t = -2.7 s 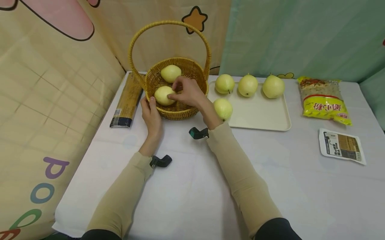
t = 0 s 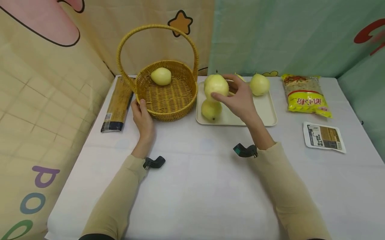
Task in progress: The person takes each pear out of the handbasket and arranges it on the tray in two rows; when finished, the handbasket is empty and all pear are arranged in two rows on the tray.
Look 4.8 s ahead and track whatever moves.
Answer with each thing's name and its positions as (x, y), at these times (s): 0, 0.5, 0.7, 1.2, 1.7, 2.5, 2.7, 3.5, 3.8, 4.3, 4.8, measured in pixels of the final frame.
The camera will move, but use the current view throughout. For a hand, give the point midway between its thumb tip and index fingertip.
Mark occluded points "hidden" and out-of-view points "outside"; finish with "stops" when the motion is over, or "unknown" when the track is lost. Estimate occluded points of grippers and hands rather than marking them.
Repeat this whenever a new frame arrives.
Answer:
pale yellow pear: (216, 87) (237, 98) (238, 105) (237, 112) stops
right hand: (216, 85) (237, 93) (238, 100) (237, 107) (240, 102) (237, 109) (241, 110) (243, 94) (239, 88) (215, 86) (183, 77)

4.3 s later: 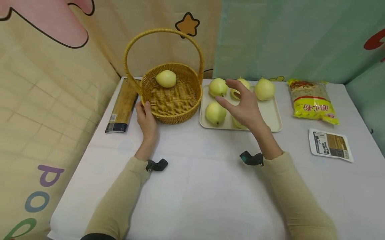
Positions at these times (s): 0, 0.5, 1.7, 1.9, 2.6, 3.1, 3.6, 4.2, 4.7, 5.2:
pale yellow pear: (166, 79) (166, 79) (166, 78) (165, 79) (163, 81) (161, 84) (156, 93) (160, 94) (166, 90) (192, 89)
right hand: (220, 90) (188, 81) (163, 74) (162, 80) (160, 81) (157, 84) (151, 92) (154, 93) (161, 88) (188, 87)

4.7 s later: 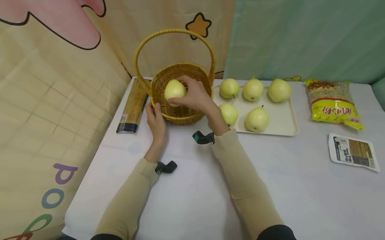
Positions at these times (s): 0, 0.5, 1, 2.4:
pale yellow pear: (176, 92) (202, 91) (235, 94) (287, 121)
right hand: (170, 90) (198, 89) (232, 92) (287, 119)

